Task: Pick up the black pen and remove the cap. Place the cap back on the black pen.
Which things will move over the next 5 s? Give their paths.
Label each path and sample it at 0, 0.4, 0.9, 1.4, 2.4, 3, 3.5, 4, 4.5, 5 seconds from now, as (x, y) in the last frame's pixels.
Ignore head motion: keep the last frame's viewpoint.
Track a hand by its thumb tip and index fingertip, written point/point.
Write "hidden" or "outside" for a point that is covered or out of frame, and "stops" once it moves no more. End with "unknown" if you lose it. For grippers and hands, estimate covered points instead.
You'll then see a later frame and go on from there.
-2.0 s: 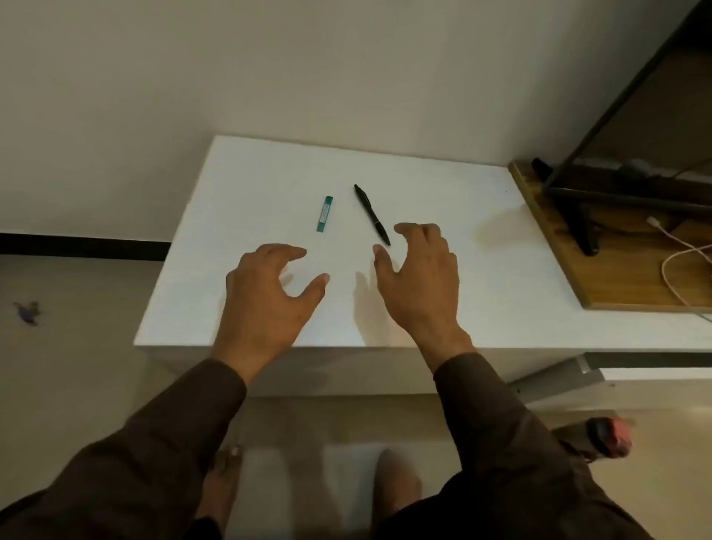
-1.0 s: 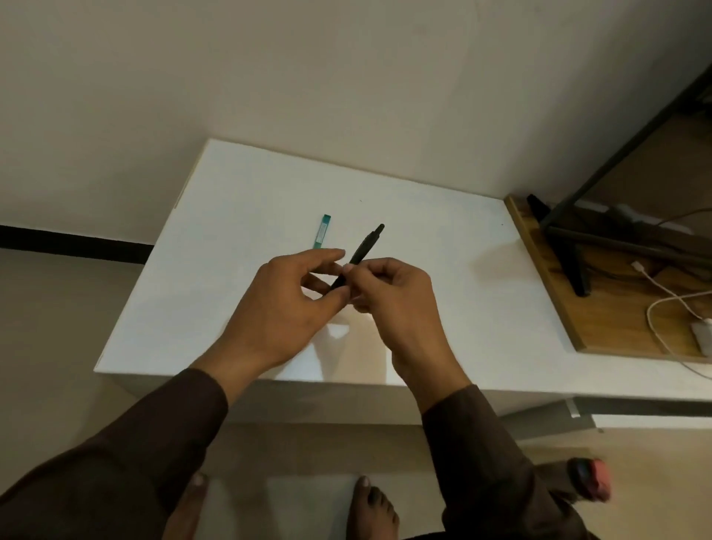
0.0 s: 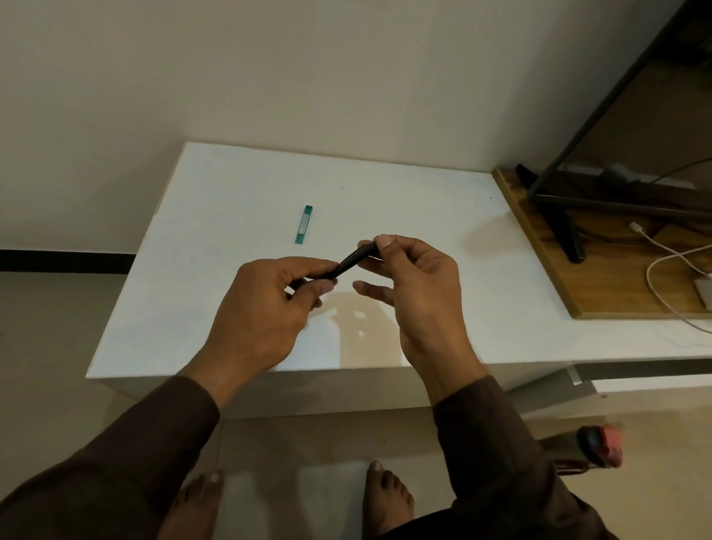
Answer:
black mechanical pencil: (332, 274) (324, 277) (319, 272) (302, 268) (298, 266) (296, 268) (308, 268) (356, 277) (355, 282) (342, 297)
small black pencil cap: (378, 245) hidden hidden hidden (422, 273) stops
tiny grey eraser: hidden (365, 242) (355, 239) hidden hidden (425, 292) stops
small teal case lid: (308, 208) (308, 208) (308, 208) (308, 208) (308, 208) (308, 208) (308, 208) (308, 208) (308, 208) (327, 197)
left hand: (323, 278)/(334, 260) (321, 280)/(333, 264) (315, 277)/(323, 262) (300, 271)/(311, 253) (299, 270)/(306, 252) (296, 272)/(294, 256) (311, 264)/(305, 235) (294, 242)/(281, 232) (307, 234)/(289, 235) (308, 236)/(296, 237)
right hand: (385, 241)/(368, 246) (427, 248)/(419, 251) (421, 257)/(426, 260) (353, 238)/(345, 237) (439, 273)/(438, 285) (440, 258)/(446, 268) (324, 252)/(319, 265) (363, 264)/(372, 283) (360, 249)/(370, 275) (340, 222)/(336, 230)

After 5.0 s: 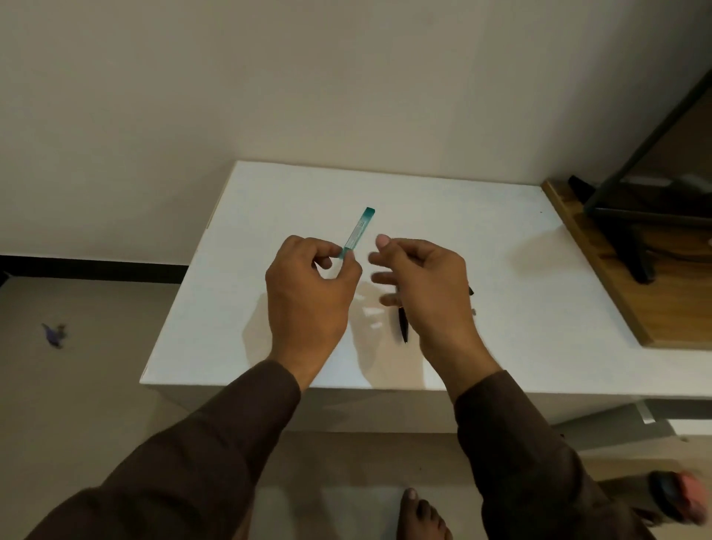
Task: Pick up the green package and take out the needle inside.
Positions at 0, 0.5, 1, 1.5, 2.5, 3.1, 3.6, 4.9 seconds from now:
green pencil lead case: (357, 233) (369, 251) (376, 279) (389, 273) (393, 272) (394, 271) (401, 266) (364, 270)
small teal case lid: (369, 212) (372, 220) (359, 256) (326, 296) hidden hidden hidden hidden
thin needle-like pencil lead: hidden hidden hidden hidden hidden hidden (359, 260) (385, 299)
left hand: (350, 251)/(338, 251) (342, 232)/(343, 233) (351, 251)/(357, 257) (325, 286)/(329, 293) (354, 280)/(365, 277) (351, 278)/(360, 281) (342, 259)/(353, 268) (359, 282)/(364, 288)
right hand: (382, 236)/(379, 244) (371, 248)/(367, 250) (371, 266)/(367, 277) (386, 262)/(382, 269) (381, 266)/(375, 262) (380, 266)/(374, 262) (392, 261)/(386, 246) (371, 266)/(371, 260)

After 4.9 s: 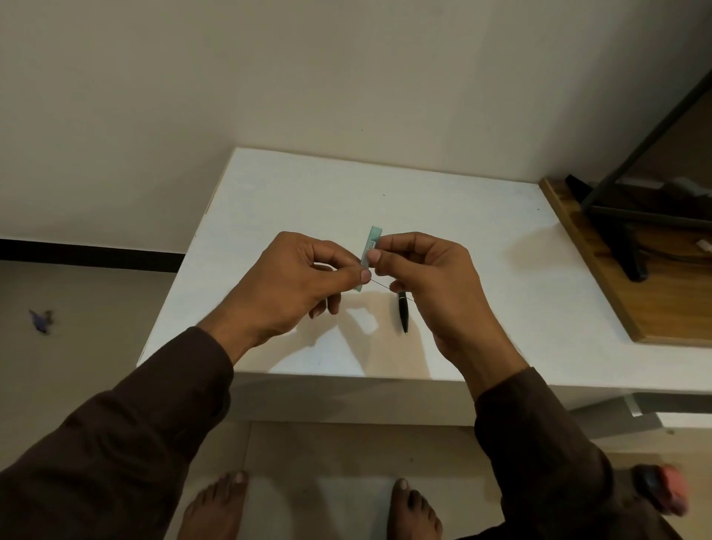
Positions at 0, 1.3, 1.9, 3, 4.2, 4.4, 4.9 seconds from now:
green pencil lead case: (368, 257) (346, 264) (353, 263) (347, 252) (297, 285) (297, 288) (303, 278)
small teal case lid: hidden (366, 230) (367, 237) (363, 227) (304, 261) stops
thin needle-like pencil lead: (388, 287) (359, 301) (363, 302) (351, 295) (326, 305) (348, 287) (401, 240)
left hand: (363, 269)/(368, 276) (336, 279)/(337, 288) (341, 282)/(343, 287) (324, 276)/(330, 283) (302, 266)/(298, 278) (308, 257)/(305, 272) (336, 257)/(330, 278)
right hand: (375, 254)/(375, 248) (371, 235)/(370, 227) (372, 239)/(369, 231) (365, 240)/(364, 222) (312, 290)/(311, 290) (321, 294)/(316, 289) (400, 256)/(397, 249)

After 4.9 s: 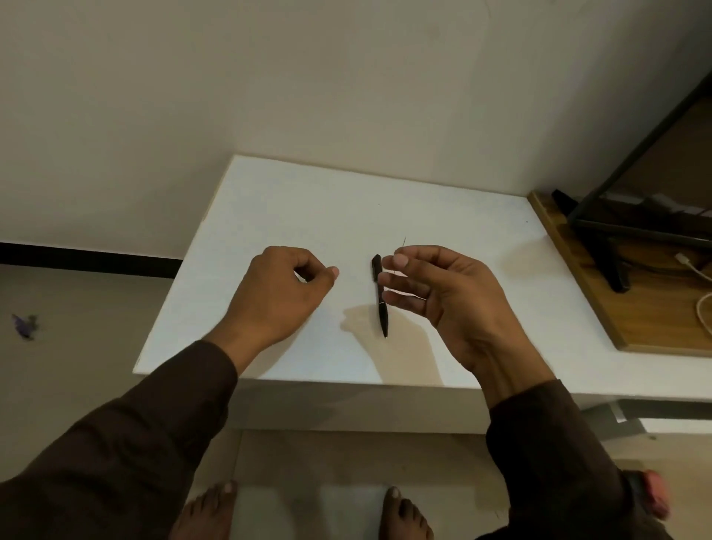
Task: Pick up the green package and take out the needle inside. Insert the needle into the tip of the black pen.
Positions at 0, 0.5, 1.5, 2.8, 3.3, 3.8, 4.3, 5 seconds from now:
black mechanical pencil: (380, 296) (388, 295) (350, 283) (352, 291) stops
thin needle-like pencil lead: (398, 251) (437, 262) (432, 233) (416, 228) (406, 230) hidden hidden hidden
left hand: (334, 266)/(328, 286) (403, 282)/(375, 294) (343, 286)/(356, 273) (346, 294)/(361, 279) stops
right hand: (397, 266)/(394, 259) (440, 262)/(439, 260) (431, 236)/(448, 222) (419, 229)/(438, 213) (405, 235)/(420, 218) (402, 237)/(405, 232) (400, 242)/(395, 244) (400, 242)/(391, 239)

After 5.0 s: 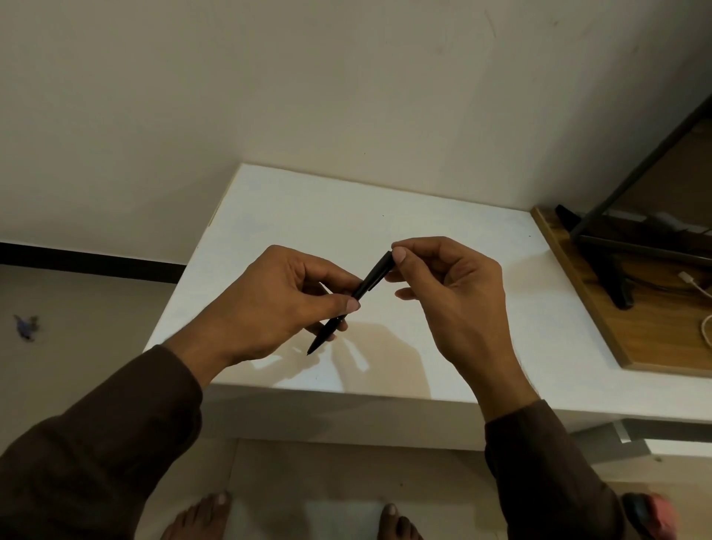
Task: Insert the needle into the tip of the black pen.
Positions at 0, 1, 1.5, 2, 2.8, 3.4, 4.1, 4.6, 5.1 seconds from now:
tiny grey eraser: hidden (466, 327) (400, 260) (400, 260) (404, 268) (407, 262) hidden hidden (405, 264)
left hand: (349, 300)/(362, 291) (353, 301)/(367, 290) (354, 303)/(369, 294) (356, 305)/(371, 294) (356, 310)/(371, 298) (358, 305)/(372, 293) (358, 301)/(375, 290) (363, 303)/(381, 293) (359, 304)/(373, 296)
right hand: (404, 253)/(395, 249) (468, 322)/(470, 327) (409, 261)/(406, 255) (405, 264)/(400, 261) (408, 273)/(400, 273) (407, 262)/(394, 264) (400, 256)/(384, 267) (415, 255)/(391, 269) (458, 299)/(458, 307)

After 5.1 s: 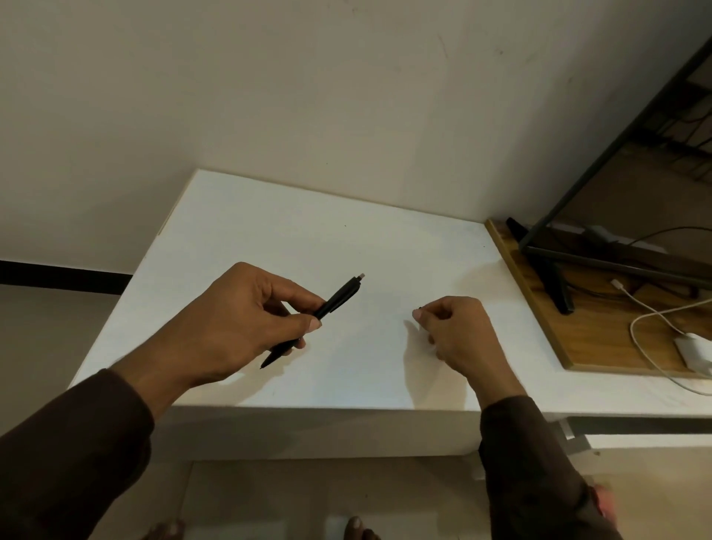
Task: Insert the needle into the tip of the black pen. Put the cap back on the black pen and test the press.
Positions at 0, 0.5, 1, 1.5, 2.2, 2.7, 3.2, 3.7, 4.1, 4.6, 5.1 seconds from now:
black mechanical pencil: (313, 320) (307, 319) (309, 310) (307, 310) (308, 307) (311, 308) (316, 310) (318, 305) (341, 289) (409, 284) (411, 280)
small black pencil cap: (422, 310) (439, 281) (440, 271) (419, 269) (363, 262) (363, 261) (365, 266) (365, 261) (389, 248) (454, 243) (460, 241)
left hand: (316, 317)/(329, 308) (312, 316)/(328, 302) (312, 309)/(325, 296) (308, 310)/(323, 300) (309, 306)/(324, 297) (311, 307)/(327, 296) (314, 308)/(329, 298) (315, 303)/(331, 294) (310, 285)/(322, 270) (290, 283)/(302, 275) (292, 288)/(304, 281)
right hand: (416, 309)/(417, 316) (441, 300)/(455, 291) (445, 265)/(441, 266) (419, 262)/(412, 260) (375, 261)/(361, 257) (369, 262)/(354, 259) (363, 259)/(334, 268) (364, 254)/(327, 270) (362, 252)/(339, 262) (453, 238)/(432, 274) (458, 235)/(437, 271)

